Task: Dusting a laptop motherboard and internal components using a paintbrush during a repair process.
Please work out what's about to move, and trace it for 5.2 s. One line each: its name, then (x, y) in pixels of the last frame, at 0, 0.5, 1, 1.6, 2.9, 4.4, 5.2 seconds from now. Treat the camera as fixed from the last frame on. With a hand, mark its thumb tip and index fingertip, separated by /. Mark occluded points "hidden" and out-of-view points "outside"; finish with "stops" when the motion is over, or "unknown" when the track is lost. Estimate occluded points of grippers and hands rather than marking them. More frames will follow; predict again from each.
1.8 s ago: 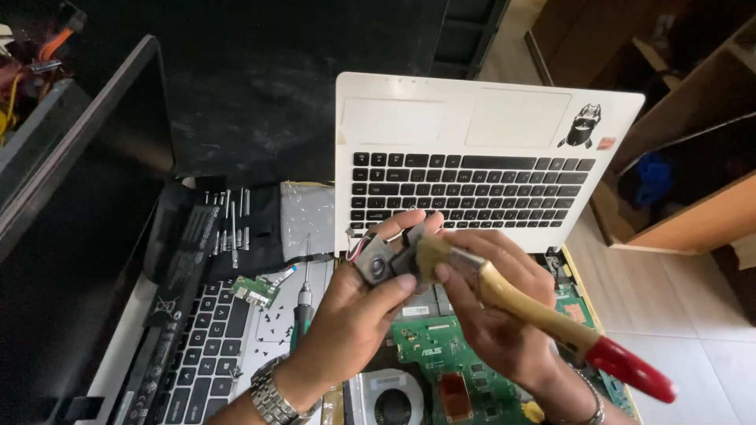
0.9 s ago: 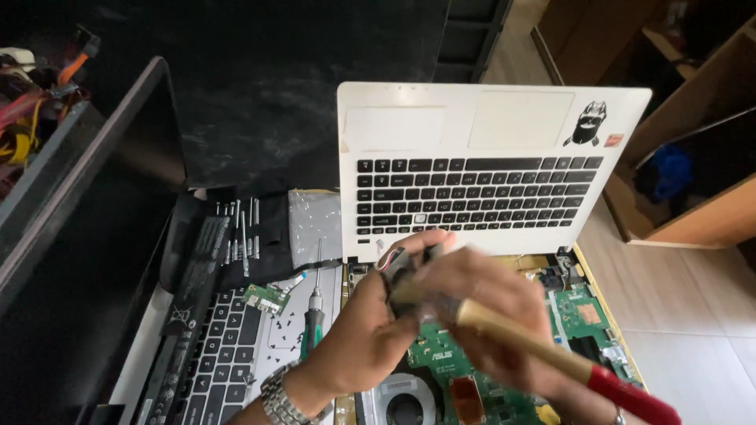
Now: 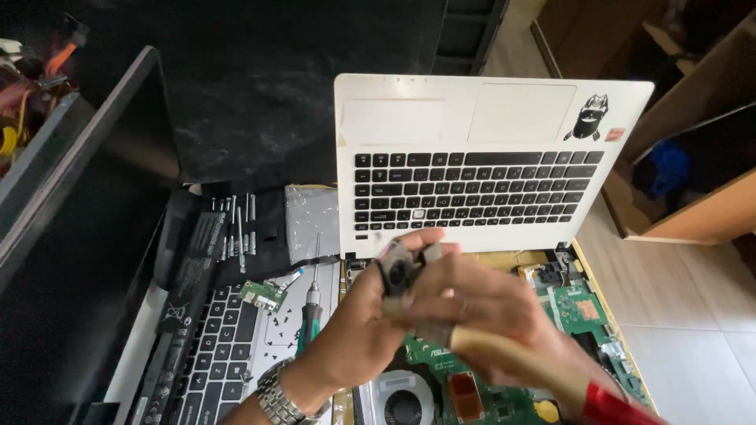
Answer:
wooden paintbrush with red tip: (514, 358) (484, 354) (476, 371) (534, 321) (514, 324) (479, 350) (585, 252)
wired pair of black laptop speakers: (405, 269) (388, 253) (393, 257) (408, 269) (387, 254) (385, 253) (398, 260)
left hand: (433, 308)/(443, 235) (389, 259)/(412, 209) (399, 261)/(431, 222) (444, 313)/(450, 237) (413, 291)/(414, 209) (390, 314)/(409, 206) (396, 294)/(409, 205)
right hand: (417, 334)/(399, 317) (409, 323)/(393, 299) (410, 345)/(394, 313) (463, 318)/(459, 328) (435, 287)/(429, 276) (422, 318)/(404, 284) (474, 251)/(474, 228)

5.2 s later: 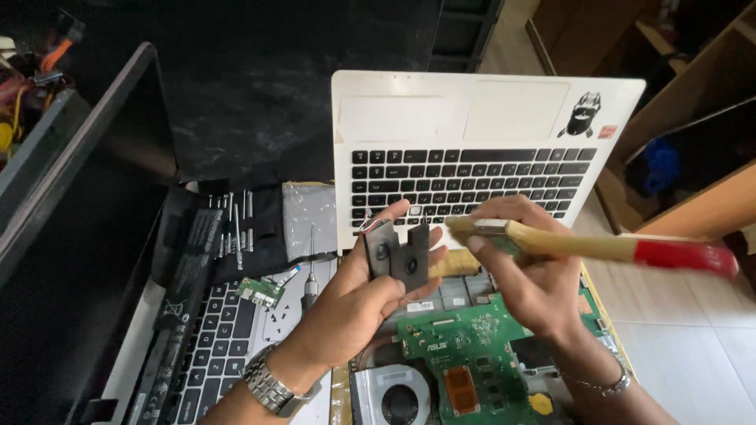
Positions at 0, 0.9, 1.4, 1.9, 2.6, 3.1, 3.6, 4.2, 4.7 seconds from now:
wooden paintbrush with red tip: (579, 246) (568, 205) (548, 227) (491, 349) (541, 259) (546, 221) (550, 220) (581, 229) (495, 286)
wired pair of black laptop speakers: (397, 256) (403, 246) (409, 269) (409, 258) (381, 228) (421, 262) (420, 268) (401, 257) (397, 249)
left hand: (395, 289)/(407, 202) (388, 244)/(407, 238) (436, 311)/(397, 312) (386, 258)/(392, 220) (379, 244)/(362, 212) (408, 266)/(432, 236) (416, 276)/(422, 234) (403, 278)/(399, 220) (396, 289)/(393, 210)
right hand: (471, 247)/(471, 224) (463, 250)/(460, 221) (450, 277)/(444, 252) (427, 279)/(418, 268) (442, 262)/(446, 241) (457, 255)/(459, 242) (469, 257)/(465, 244) (492, 232)/(464, 220) (422, 310)/(424, 277)

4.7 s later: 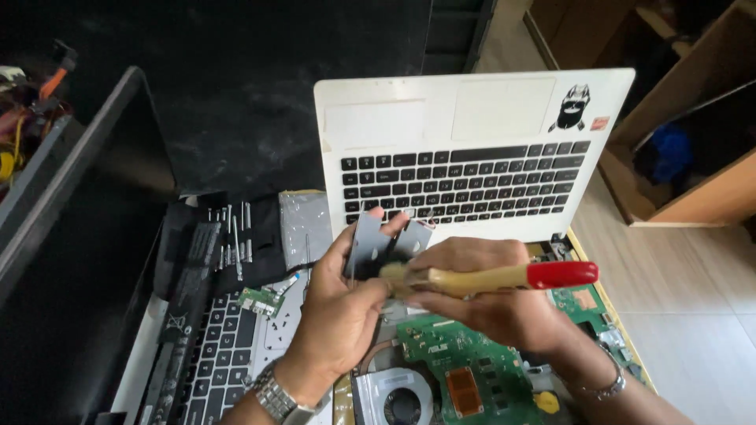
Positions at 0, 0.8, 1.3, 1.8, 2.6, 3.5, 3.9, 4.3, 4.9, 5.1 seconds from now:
wooden paintbrush with red tip: (487, 280) (484, 280) (490, 270) (490, 275) (487, 257) (488, 283) (499, 260) (489, 299) (498, 259) (493, 261)
wired pair of black laptop speakers: (387, 248) (398, 257) (401, 271) (386, 248) (386, 253) (393, 256) (408, 271) (400, 265) stops
left hand: (388, 288)/(382, 208) (418, 307)/(411, 218) (406, 315)/(415, 223) (388, 293)/(389, 204) (393, 293)/(402, 209) (411, 294)/(407, 216) (402, 306)/(418, 228) (420, 293)/(372, 211) (402, 301)/(387, 209) (405, 299)/(405, 216)
right hand: (414, 308)/(415, 274) (409, 312)/(408, 291) (415, 279)/(417, 269) (423, 279)/(423, 280) (424, 259)/(420, 249) (405, 305)/(401, 290) (423, 252)/(422, 229) (404, 296)/(405, 289) (423, 257)/(423, 242) (420, 261)/(418, 246)

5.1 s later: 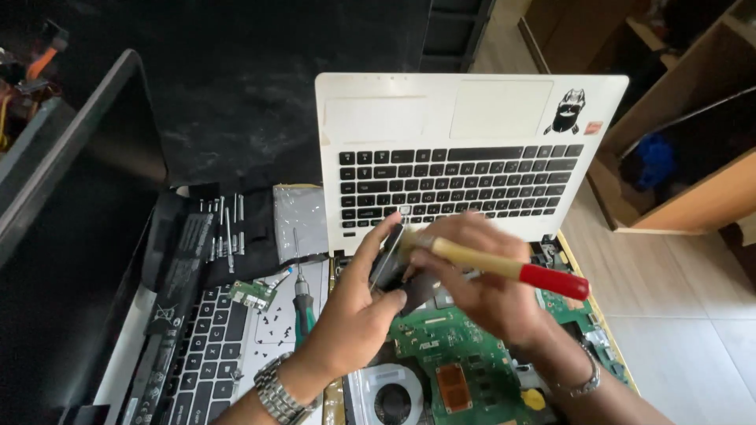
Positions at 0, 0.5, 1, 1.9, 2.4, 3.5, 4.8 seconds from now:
wooden paintbrush with red tip: (490, 263) (489, 270) (489, 270) (487, 241) (512, 252) (467, 271) (516, 249)
wired pair of black laptop speakers: (399, 267) (372, 237) (372, 236) (385, 240) (390, 254) (241, 209) (235, 253)
left hand: (401, 299)/(403, 215) (372, 270)/(353, 191) (370, 260)/(349, 189) (391, 264)/(399, 209) (405, 298)/(412, 221) (233, 224)/(226, 179) (456, 369)/(425, 301)
right hand: (417, 261)/(415, 245) (416, 248)/(419, 240) (412, 278)/(410, 269) (423, 270)/(417, 253) (425, 271)/(431, 245) (407, 265)/(408, 254) (452, 221)/(454, 208)

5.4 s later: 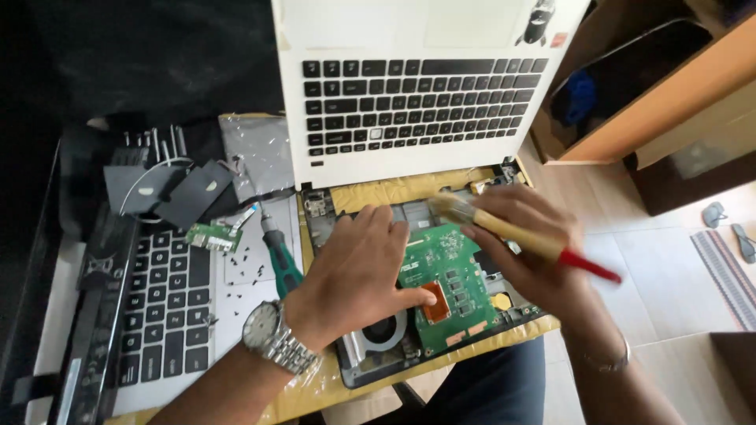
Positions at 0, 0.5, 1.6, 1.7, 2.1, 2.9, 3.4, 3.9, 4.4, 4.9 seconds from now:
wooden paintbrush with red tip: (520, 236) (512, 307) (424, 371) (479, 308) (475, 326) (542, 302) (547, 303) (472, 329) (493, 299) (499, 302)
green motherboard with cooling fan: (451, 266) (446, 252) (387, 253) (389, 249) (373, 250) (502, 220) (495, 217) (469, 201) (452, 194) (473, 151)
left hand: (436, 301)/(399, 248) (410, 292)/(400, 242) (398, 259)/(382, 253) (398, 257)/(382, 253) (383, 232)/(357, 263) (408, 300)/(450, 241) (395, 285)/(451, 217) (400, 241)/(447, 210) (395, 186)/(447, 209) (391, 177)/(449, 203)
right hand: (464, 231)/(469, 215) (477, 327)/(480, 284) (393, 384)/(392, 367) (408, 321)/(408, 299) (418, 347)/(423, 280) (483, 301)/(488, 267) (481, 266)/(491, 246) (422, 317)/(424, 294) (456, 297)/(440, 254) (415, 273)/(402, 267)

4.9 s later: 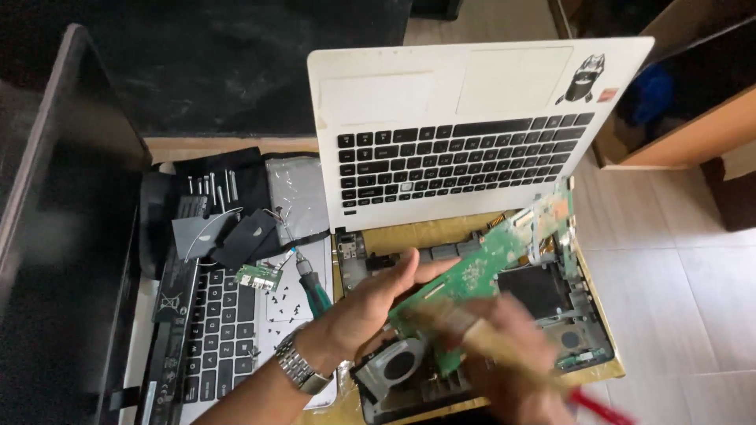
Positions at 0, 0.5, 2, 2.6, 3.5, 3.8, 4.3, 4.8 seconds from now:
wooden paintbrush with red tip: (514, 358) (504, 357) outside outside outside outside (522, 372) (558, 337)
green motherboard with cooling fan: (470, 281) (473, 265) (459, 284) (463, 289) (459, 288) (458, 286) stops
left hand: (409, 250)/(467, 259) (410, 315)/(450, 258) (418, 310)/(452, 252) (422, 316)/(457, 254) (419, 313)/(451, 256) (420, 311)/(451, 254) (420, 307)/(446, 244) (417, 313)/(447, 250)
right hand: (435, 322)/(423, 313) (449, 329)/(452, 310) outside/(393, 424) (424, 396)/(414, 395) (404, 414)/(400, 390) (422, 413)/(417, 394) (480, 370)/(482, 348) (504, 321)/(518, 293)

